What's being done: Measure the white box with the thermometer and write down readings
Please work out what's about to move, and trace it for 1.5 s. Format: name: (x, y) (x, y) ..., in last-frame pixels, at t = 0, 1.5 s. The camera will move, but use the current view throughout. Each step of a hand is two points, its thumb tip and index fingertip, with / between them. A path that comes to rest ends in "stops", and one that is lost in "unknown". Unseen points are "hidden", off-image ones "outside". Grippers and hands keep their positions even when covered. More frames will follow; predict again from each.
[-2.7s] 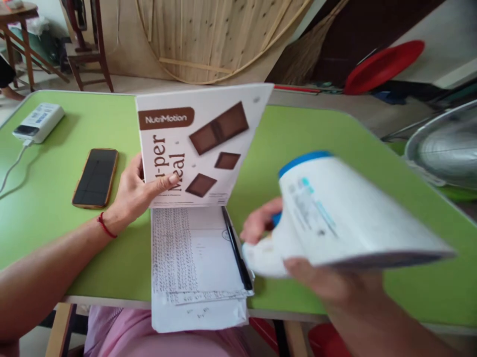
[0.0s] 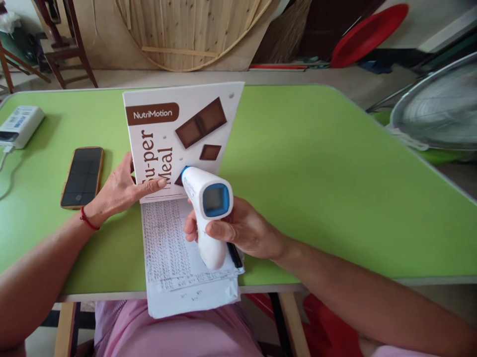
white NutriMotion Super Meal box: (180, 137) (168, 134)
white and blue infrared thermometer: (208, 208) (226, 174)
left hand: (167, 184)/(155, 161) (138, 164)/(116, 138)
right hand: (202, 230)/(195, 217) (216, 199)/(210, 195)

